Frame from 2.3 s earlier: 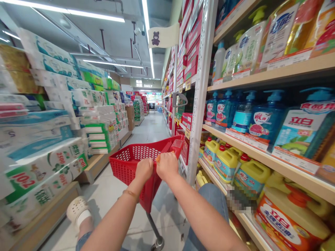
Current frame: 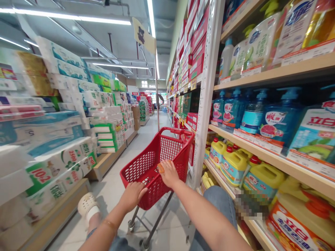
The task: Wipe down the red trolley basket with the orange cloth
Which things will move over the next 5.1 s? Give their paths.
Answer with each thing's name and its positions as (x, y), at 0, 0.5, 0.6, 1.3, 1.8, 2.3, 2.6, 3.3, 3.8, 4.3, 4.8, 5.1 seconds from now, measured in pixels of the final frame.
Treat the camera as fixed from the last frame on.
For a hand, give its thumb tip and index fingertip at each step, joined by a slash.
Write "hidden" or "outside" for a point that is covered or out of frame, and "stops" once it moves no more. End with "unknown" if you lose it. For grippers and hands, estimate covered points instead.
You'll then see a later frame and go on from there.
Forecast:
small red shopping trolley: (158, 166) (157, 161) (156, 162) (158, 160) (156, 162) (154, 163) (150, 166) (143, 168) (146, 171) (150, 173) (154, 172) (156, 172)
orange cloth: (161, 168) (158, 171) (153, 180) (173, 174) (176, 173) (175, 178) (181, 176) (172, 172) (165, 170) (158, 168) (164, 167) (161, 164)
left hand: (149, 188)/(145, 192) (150, 188)/(148, 188) (154, 187)/(152, 186) (158, 183)/(156, 186) (166, 186)/(165, 186) (171, 183)/(167, 181) (166, 178)/(162, 176) (164, 174)/(160, 174) (157, 171)/(154, 172) (153, 168)/(150, 169) (137, 166)/(129, 173) (133, 162)/(129, 171)
right hand: (158, 171)/(159, 163) (157, 177)/(157, 168) (153, 182)/(154, 171) (172, 176)/(172, 169) (176, 175)/(177, 168) (175, 178)/(176, 171) (180, 177)/(181, 169) (172, 177)/(175, 167) (167, 173)/(169, 163) (157, 172)/(160, 161) (163, 168)/(167, 159) (160, 165)/(160, 158)

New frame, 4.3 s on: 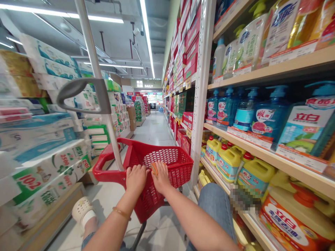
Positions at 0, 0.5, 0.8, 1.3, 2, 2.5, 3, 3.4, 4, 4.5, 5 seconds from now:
small red shopping trolley: (147, 174) (150, 173) (152, 173) (148, 171) (144, 168) (143, 167) (147, 168) (149, 168) (152, 168) (156, 168) (157, 168)
orange cloth: (154, 169) (161, 168) (157, 164) (160, 162) (157, 163) (160, 162) (150, 156) (152, 157) (154, 156) (158, 157) (159, 160)
left hand: (149, 169)/(146, 171) (133, 168)/(124, 175) (128, 164)/(125, 173) (138, 165)/(135, 176) (143, 161)/(144, 164) (134, 157)/(134, 157) (147, 163)/(145, 153) (150, 160)/(152, 157) (154, 158)/(154, 158) (157, 158)/(157, 160) (152, 156)/(151, 153)
right hand: (154, 173)/(157, 162) (160, 169)/(163, 159) (157, 166)/(156, 159) (160, 162)/(159, 156) (156, 164)/(153, 158) (159, 163)/(159, 156) (146, 156)/(150, 150) (146, 171)/(151, 152) (155, 163)/(150, 147) (160, 159)/(163, 141) (157, 162)/(160, 149)

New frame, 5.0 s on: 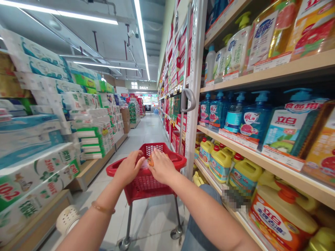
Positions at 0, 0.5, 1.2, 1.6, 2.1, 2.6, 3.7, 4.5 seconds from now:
small red shopping trolley: (149, 171) (154, 172) (157, 173) (152, 173) (147, 173) (141, 174) (138, 179) (141, 178)
orange cloth: (151, 162) (147, 161) (163, 155) (162, 160) (165, 159) (161, 162) (153, 168) (148, 176)
left hand: (144, 158)/(143, 155) (139, 163)/(134, 171) (142, 168)/(137, 181) (143, 167)/(147, 175) (144, 165)/(147, 169) (149, 166)/(148, 172) (142, 176)/(139, 181) (137, 196)/(135, 199)
right hand: (149, 164)/(152, 151) (145, 163)/(149, 151) (160, 155)/(162, 150) (159, 161)/(159, 154) (163, 159)/(162, 156) (159, 162)/(161, 159) (151, 170)/(151, 162) (145, 179)/(144, 172)

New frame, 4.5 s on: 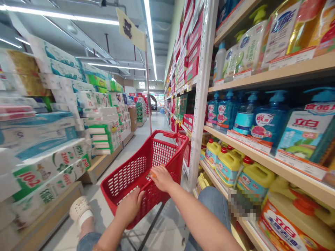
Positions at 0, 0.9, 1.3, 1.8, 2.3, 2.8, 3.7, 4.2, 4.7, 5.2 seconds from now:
small red shopping trolley: (147, 176) (151, 172) (152, 168) (153, 167) (149, 167) (143, 168) (134, 175) (137, 176) (141, 175) (142, 174)
orange cloth: (153, 174) (160, 181) (163, 186) (170, 184) (174, 178) (173, 179) (163, 176) (163, 169) (158, 168) (151, 169)
left hand: (142, 193)/(141, 196) (149, 201)/(146, 203) (151, 196)/(148, 198) (155, 195)/(153, 196) (158, 194)/(155, 189) (159, 181)/(155, 180) (142, 175)/(137, 175) (137, 173)/(134, 174) (118, 170)/(106, 164) (121, 177)/(119, 178)
right hand: (151, 177)/(150, 170) (158, 187)/(155, 177) (162, 193)/(159, 182) (168, 186)/(166, 176) (172, 181)/(171, 172) (172, 182)/(172, 173) (162, 180)/(162, 168) (163, 174)/(164, 163) (156, 171)/(157, 162) (150, 172)/(150, 163)

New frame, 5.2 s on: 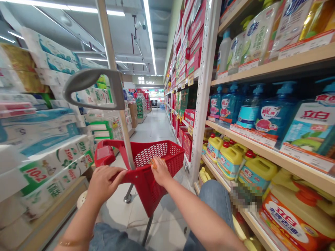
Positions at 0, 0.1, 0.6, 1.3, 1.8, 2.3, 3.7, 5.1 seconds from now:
small red shopping trolley: (146, 169) (147, 168) (145, 167) (144, 165) (148, 164) (149, 166) (157, 170) (150, 170)
orange cloth: (154, 164) (155, 165) (156, 164) (151, 167) (145, 167) (141, 161) (156, 155) (167, 156)
left hand: (125, 172)/(123, 173) (123, 171)/(120, 175) (134, 165)/(133, 173) (145, 161)/(149, 159) (137, 158)/(139, 155) (133, 158)/(132, 162) (145, 165)/(143, 174) (152, 163)/(152, 167)
right hand: (153, 167)/(153, 158) (151, 168)/(152, 158) (155, 164)/(157, 156) (150, 170)/(150, 156) (145, 171)/(146, 153) (140, 165)/(142, 151) (154, 156)/(155, 147) (165, 156)/(166, 151)

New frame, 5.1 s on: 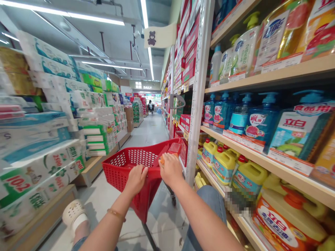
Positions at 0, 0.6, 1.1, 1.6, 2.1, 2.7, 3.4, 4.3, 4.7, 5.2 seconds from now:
small red shopping trolley: (144, 174) (140, 174) (140, 174) (140, 175) (143, 174) (145, 172) (148, 168) (150, 166) (148, 166) (146, 167)
orange cloth: (162, 160) (155, 169) (159, 165) (158, 165) (154, 166) (148, 175) (159, 178) (161, 187) (164, 183) (160, 187)
left hand: (146, 167)/(146, 171) (149, 167)/(149, 170) (147, 170)/(146, 173) (140, 175)/(135, 180) (130, 185)/(123, 193) (138, 193)/(136, 199) (144, 197)/(141, 197) (151, 195)/(149, 197) (153, 194)/(151, 198) (158, 194)/(155, 196)
right hand: (160, 160)/(161, 155) (153, 170)/(154, 159) (158, 167)/(158, 157) (156, 168)/(156, 158) (150, 169)/(152, 161) (147, 177)/(146, 168) (155, 183)/(154, 175) (160, 195)/(163, 174) (163, 187)/(163, 176) (160, 190)/(161, 178)

